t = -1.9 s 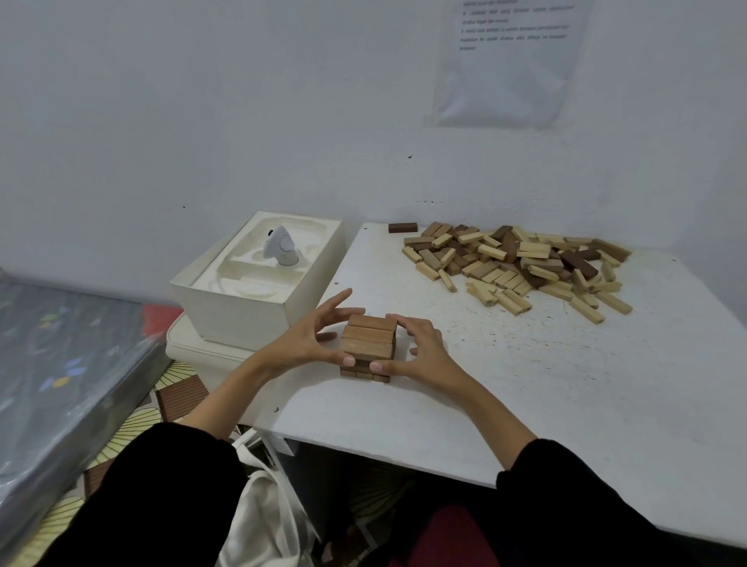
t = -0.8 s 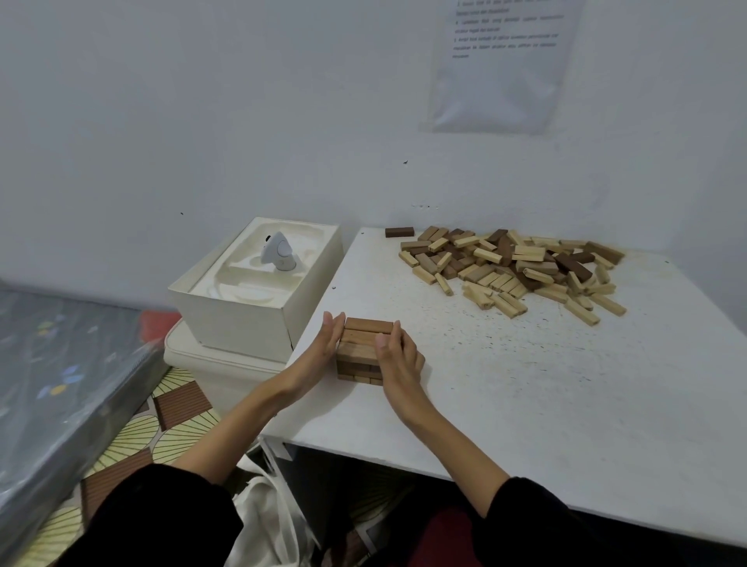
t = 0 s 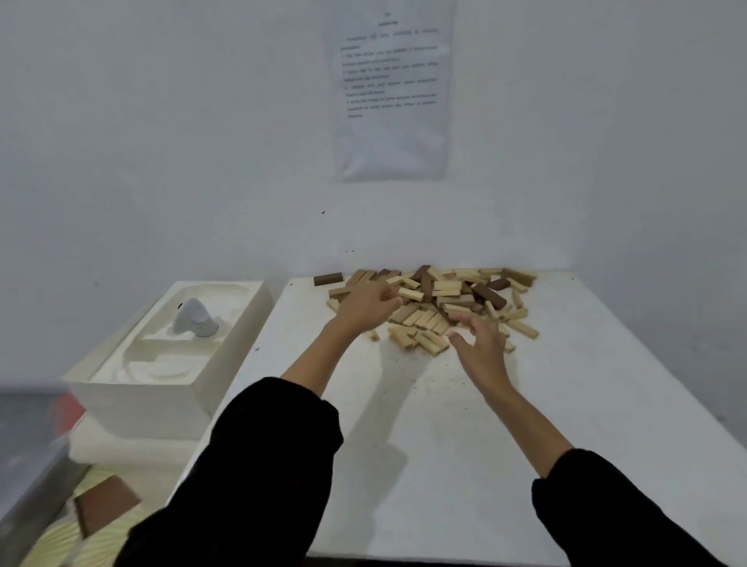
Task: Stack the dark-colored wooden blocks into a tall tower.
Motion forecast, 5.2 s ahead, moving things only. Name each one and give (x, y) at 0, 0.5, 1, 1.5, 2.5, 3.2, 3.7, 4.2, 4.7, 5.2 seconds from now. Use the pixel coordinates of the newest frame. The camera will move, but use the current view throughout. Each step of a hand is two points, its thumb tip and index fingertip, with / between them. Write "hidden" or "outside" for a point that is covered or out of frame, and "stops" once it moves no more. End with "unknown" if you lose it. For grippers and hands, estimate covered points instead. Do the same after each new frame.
tan wooden block: hidden hidden hidden (406, 301) (409, 404) (429, 418) (433, 423) (431, 426) (380, 396) (262, 396)
tan wooden block: (455, 300) (455, 300) (455, 300) (456, 302) (445, 421) (452, 422) (453, 425) (449, 427) (399, 398) (279, 395)
dark brown wooden block: (489, 296) (488, 290) (492, 288) (480, 301) (467, 400) (476, 420) (472, 426) (469, 427) (419, 398) (294, 395)
left hand: (399, 297)/(398, 300) (405, 306)/(398, 313) (403, 304)/(399, 311) (408, 299)/(400, 302) (419, 406)/(412, 385) (433, 448)/(435, 392) (450, 456)/(445, 399) (450, 457)/(444, 404) (393, 429)/(397, 368) (265, 428)/(284, 371)
right hand: (449, 334)/(446, 317) (499, 296)/(494, 284) (484, 289)/(484, 283) (464, 310)/(466, 285) (456, 417)/(443, 396) (474, 447)/(471, 390) (465, 453)/(454, 397) (458, 459)/(447, 402) (405, 431)/(402, 369) (274, 429)/(289, 365)

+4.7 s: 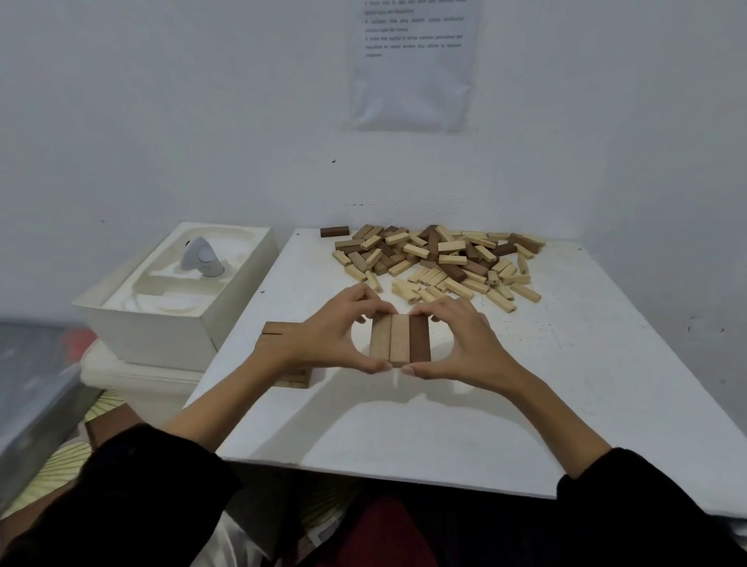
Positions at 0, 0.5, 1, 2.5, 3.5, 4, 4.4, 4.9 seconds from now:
tan wooden block: (381, 338) (274, 330) (274, 337) (273, 337) (268, 328) (255, 339) stops
tan wooden block: (399, 339) (287, 329) (286, 336) (288, 339) (283, 333) (272, 340) stops
dark brown wooden block: (419, 339) (304, 329) (303, 336) (301, 339) (293, 340) stops
left hand: (392, 365)/(399, 313) (270, 355)/(290, 307) (264, 358)/(287, 317) (272, 363)/(291, 318) (281, 346)/(299, 312) (412, 273)/(421, 269) (447, 280)/(440, 267) (473, 265)/(438, 244)
right hand: (403, 367)/(404, 313) (279, 355)/(295, 303) (278, 358)/(295, 311) (281, 368)/(305, 316) (303, 371)/(314, 307) (440, 315)/(435, 288) (479, 306)/(483, 289) (471, 274)/(480, 267)

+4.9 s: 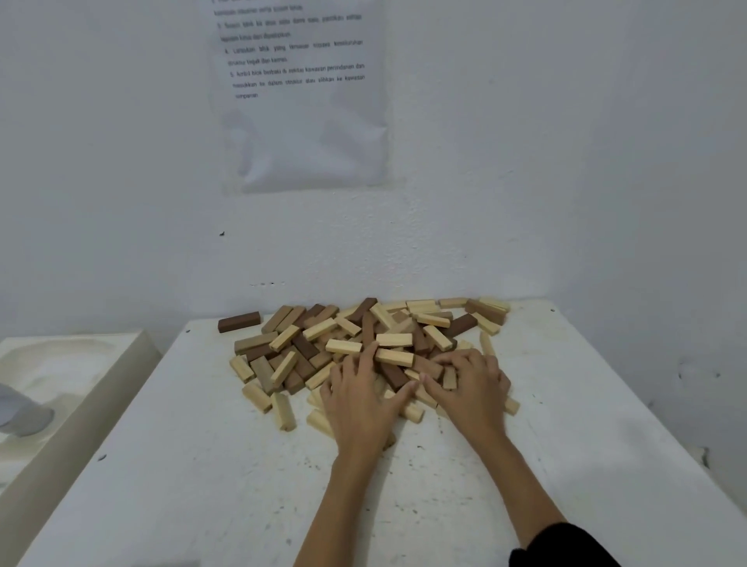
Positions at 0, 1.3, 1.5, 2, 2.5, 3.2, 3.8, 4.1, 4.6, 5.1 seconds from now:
dark brown wooden block: (394, 375) (362, 362) (356, 363) (349, 490) outside outside outside outside outside outside
medium brown wooden block: (427, 367) (414, 320) (429, 326) (427, 565) outside outside outside outside outside outside
medium brown wooden block: hidden (439, 334) (462, 355) outside outside (395, 537) outside outside outside outside
pale yellow wooden block: hidden (447, 415) (453, 444) (474, 458) stops
left hand: (421, 374)/(372, 336) (368, 367)/(368, 351) (369, 362)/(365, 348) (350, 485)/(342, 474) outside/(363, 544) outside/(344, 512) outside/(325, 512) outside/(333, 510) outside/(333, 514) outside/(328, 512)
right hand: (422, 373)/(432, 362) (428, 331)/(431, 333) (448, 344)/(459, 331) (463, 545)/(457, 528) outside (414, 503)/(408, 466) (439, 553)/(419, 488) outside/(416, 515) outside/(406, 499) outside/(427, 483)

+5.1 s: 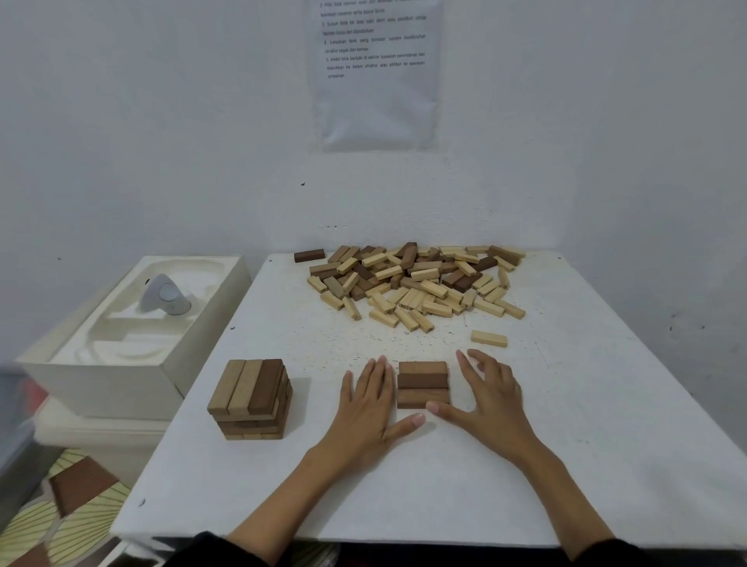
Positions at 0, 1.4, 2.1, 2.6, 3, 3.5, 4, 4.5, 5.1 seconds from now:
dark brown wooden block: (423, 381) (417, 373) (241, 362) (241, 376) stops
medium brown wooden block: (423, 399) (419, 392) (234, 382) (233, 395) (237, 395) stops
medium brown wooden block: (423, 367) (416, 360) (244, 349) (241, 361) (244, 362) (239, 361) (246, 360) stops
left hand: (424, 418)/(391, 356) (408, 403)/(403, 350) (223, 396)/(244, 340) (222, 414)/(245, 347) (235, 416)/(257, 349) (192, 333)/(229, 333) (167, 350)/(233, 347) (181, 335)/(222, 327) (410, 284)/(419, 276)
right hand: (437, 408)/(456, 345) (434, 408)/(428, 351) (251, 393)/(271, 336) (252, 408)/(273, 345) (247, 415)/(270, 347) (265, 353)/(294, 330) (269, 351)/(269, 349) (270, 342)/(288, 336) (448, 284)/(442, 257)

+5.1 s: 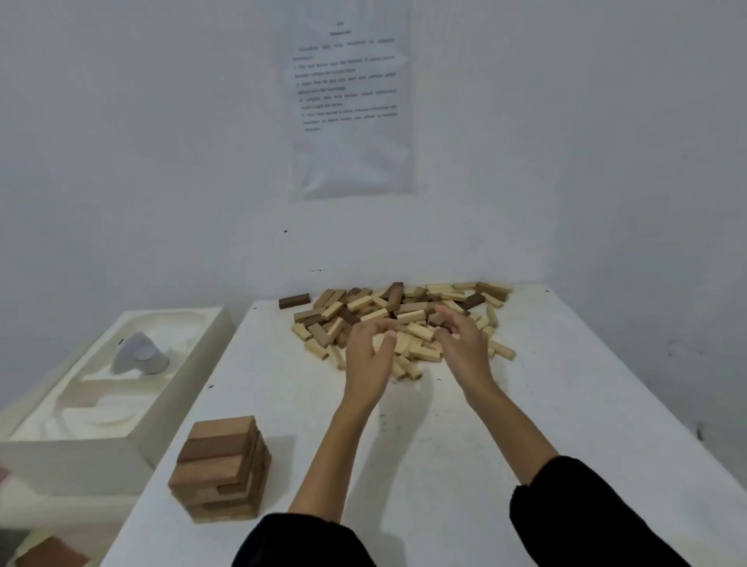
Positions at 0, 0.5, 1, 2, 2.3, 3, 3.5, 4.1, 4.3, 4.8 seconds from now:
tan wooden block: hidden hidden hidden (415, 308) (408, 320) (390, 473) (410, 461) (410, 465) (410, 465) (343, 417)
medium brown wooden block: hidden hidden (469, 304) hidden hidden (426, 463) (430, 461) (430, 464) (429, 465) (366, 416)
dark brown wooden block: hidden hidden hidden (455, 296) (446, 348) (471, 460) (449, 458) (449, 463) (449, 464) (389, 413)
left hand: (393, 333)/(402, 325) (420, 302)/(418, 289) (428, 310)/(422, 302) (421, 311)/(415, 298) (416, 323)/(408, 310) (402, 501)/(400, 428) (426, 501)/(421, 421) (432, 499)/(422, 434) (432, 503)/(421, 436) (361, 459)/(362, 381)
right hand: (433, 330)/(425, 304) (445, 319)/(465, 294) (463, 317)/(465, 289) (455, 312)/(447, 290) (446, 365)/(436, 340) (441, 482)/(470, 406) (438, 491)/(441, 418) (438, 499)/(428, 428) (436, 502)/(426, 432) (371, 455)/(367, 377)

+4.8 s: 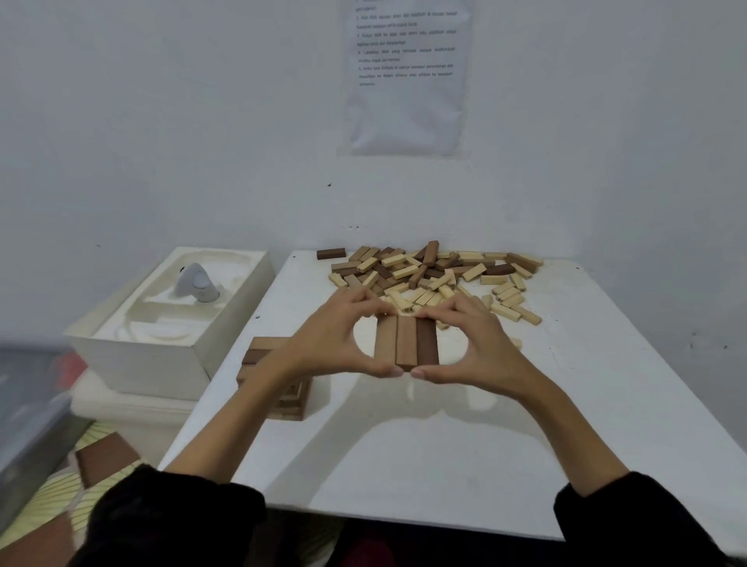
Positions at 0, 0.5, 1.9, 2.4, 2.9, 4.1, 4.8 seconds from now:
tan wooden block: (386, 340) (264, 343) (259, 351) (257, 351) (256, 351) (247, 349) (247, 349)
medium brown wooden block: (406, 341) (277, 343) (272, 351) (270, 351) stops
dark brown wooden block: (427, 341) (300, 343) (293, 351) (291, 351) (290, 351) (284, 350) (284, 350)
left hand: (402, 372)/(403, 315) (266, 373)/(279, 323) (259, 384)/(277, 329) (259, 384)/(278, 328) (251, 384)/(270, 328) (310, 301)/(312, 280) (475, 278)/(476, 272)
right hand: (411, 370)/(408, 312) (270, 370)/(283, 317) (266, 379)/(289, 321) (264, 380)/(286, 326) (281, 376)/(293, 321) (360, 317)/(356, 297) (517, 300)/(515, 281)

